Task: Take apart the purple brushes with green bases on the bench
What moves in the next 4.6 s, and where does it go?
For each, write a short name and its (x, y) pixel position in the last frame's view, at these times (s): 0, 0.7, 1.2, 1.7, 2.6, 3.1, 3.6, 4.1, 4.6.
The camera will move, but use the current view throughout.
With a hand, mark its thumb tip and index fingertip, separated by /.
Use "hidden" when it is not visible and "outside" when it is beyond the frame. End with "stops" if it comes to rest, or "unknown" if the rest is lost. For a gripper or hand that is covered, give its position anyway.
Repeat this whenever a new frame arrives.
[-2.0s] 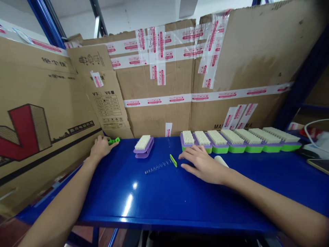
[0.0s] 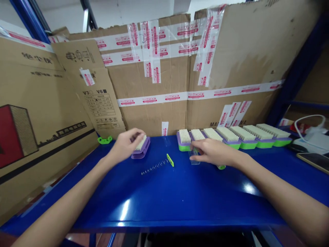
clear plastic cap: (195, 157) (187, 157) (183, 158) (170, 153) (125, 126) (104, 136) hidden hidden hidden
left hand: (143, 136)/(143, 137) (162, 150)/(165, 147) (169, 159)/(173, 152) (174, 165)/(167, 148) (131, 129)/(120, 127) (111, 134)/(100, 132) (111, 143)/(100, 145) (111, 141)/(100, 144) (111, 142)/(102, 146)
right hand: (190, 158)/(193, 153) (187, 158)/(187, 157) (184, 159)/(187, 162) (180, 160)/(176, 159) (184, 154)/(177, 147) (182, 156)/(176, 152) (181, 159)/(175, 157) (186, 153)/(187, 156) (201, 154)/(212, 155)

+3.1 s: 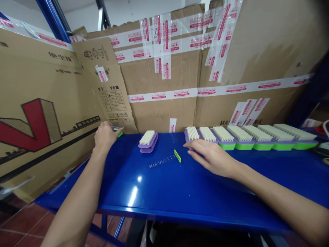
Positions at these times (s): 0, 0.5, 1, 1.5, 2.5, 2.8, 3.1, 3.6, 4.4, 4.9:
white block with green end: (228, 159) (228, 159) (228, 159) (228, 159) (231, 160) (220, 157) (187, 149) (176, 148) (111, 139) (112, 140)
left hand: (122, 128)/(112, 126) (121, 136)/(112, 138) (122, 134)/(112, 136) (122, 135)/(114, 138) (168, 143)/(168, 143) (172, 145)/(173, 144) (183, 168)/(181, 147) (176, 156)/(175, 141) (117, 139)/(106, 137) (119, 138)/(108, 140)
right hand: (190, 152)/(184, 148) (189, 155)/(182, 152) (195, 149)/(195, 153) (210, 152)/(222, 153) (230, 157)/(228, 153) (215, 155)/(215, 150) (184, 147)/(192, 147) (182, 151)/(185, 150) (183, 159)/(183, 159) (183, 161)/(184, 161)

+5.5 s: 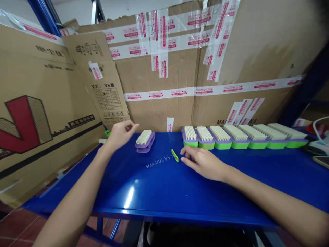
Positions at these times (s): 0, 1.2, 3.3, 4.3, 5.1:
metal spring with green plate: (174, 156) (122, 135) hidden (79, 161) (79, 161)
purple brush with white bristles: (145, 141) (145, 141) (145, 141) (122, 139) (115, 139)
left hand: (137, 126)/(134, 131) (122, 139)/(118, 136) unknown

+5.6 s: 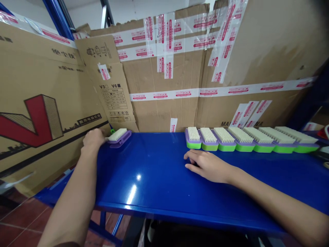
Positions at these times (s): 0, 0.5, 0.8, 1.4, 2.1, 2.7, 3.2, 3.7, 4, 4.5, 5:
purple brush with green base: (193, 137) (193, 137) (193, 137) (193, 137) (193, 137) (193, 137) (193, 138) (182, 150) (175, 153) (175, 144) (176, 143)
left hand: (107, 136)/(103, 133) (111, 140)/(108, 136) (113, 128)/(111, 127) (123, 135)/(123, 132) (140, 129)/(140, 126) (159, 141)/(160, 135) (166, 145)/(166, 141) (176, 156)/(178, 145) (174, 158)/(176, 143) (169, 146)/(168, 136) (172, 152)/(168, 132)
right hand: (186, 165)/(185, 163) (187, 165)/(186, 163) (186, 165)/(185, 163) (186, 165)/(186, 163) (190, 149)/(190, 147) (190, 150)/(191, 133) (191, 149)/(191, 137) (183, 165)/(176, 151) (182, 163)/(174, 148) (185, 159)/(181, 139) (186, 158)/(183, 138)

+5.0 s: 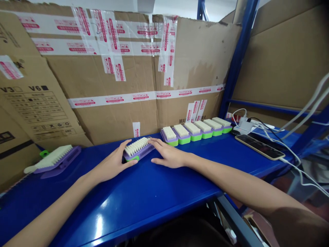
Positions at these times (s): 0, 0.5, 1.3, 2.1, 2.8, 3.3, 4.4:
purple brush with green base: (138, 149) (139, 152) (143, 155) (137, 157) (142, 156) (139, 158) (134, 157)
clear plastic cap: hidden hidden (160, 155) (156, 153) (155, 155) (153, 157) (153, 156)
left hand: (137, 159)/(131, 139) (137, 161)/(135, 141) (140, 167)/(139, 141) (145, 170)/(142, 146) (148, 168)/(147, 144) (148, 166)/(144, 145) (142, 166)/(139, 146)
right hand: (152, 161)/(146, 142) (152, 153)/(146, 145) (152, 166)/(148, 145) (146, 165)/(144, 144) (145, 159)/(148, 149) (144, 160)/(148, 155) (146, 153)/(145, 155)

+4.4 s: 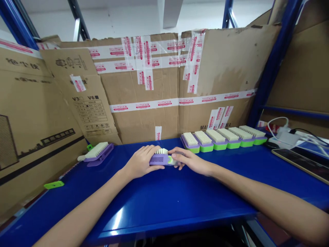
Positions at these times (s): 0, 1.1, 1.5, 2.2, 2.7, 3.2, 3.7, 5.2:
purple brush with green base: (159, 158) (150, 152) (150, 152) (150, 152) (150, 154) (149, 154) (151, 156) (156, 154)
clear plastic cap: (176, 160) (178, 153) (178, 156) (177, 157) (178, 157) (178, 157) (178, 157) (181, 154)
left hand: (164, 168)/(162, 149) (154, 149)/(152, 141) (153, 149)/(152, 141) (151, 148)/(151, 142) (151, 148)/(151, 143) (151, 149)/(151, 144) (153, 153)/(151, 145) (159, 163)/(157, 147)
right hand: (170, 156)/(168, 157) (174, 160)/(172, 147) (173, 161)/(174, 150) (175, 165)/(175, 152) (175, 164)/(175, 152) (175, 163)/(174, 151) (175, 163)/(174, 151) (175, 158)/(171, 151)

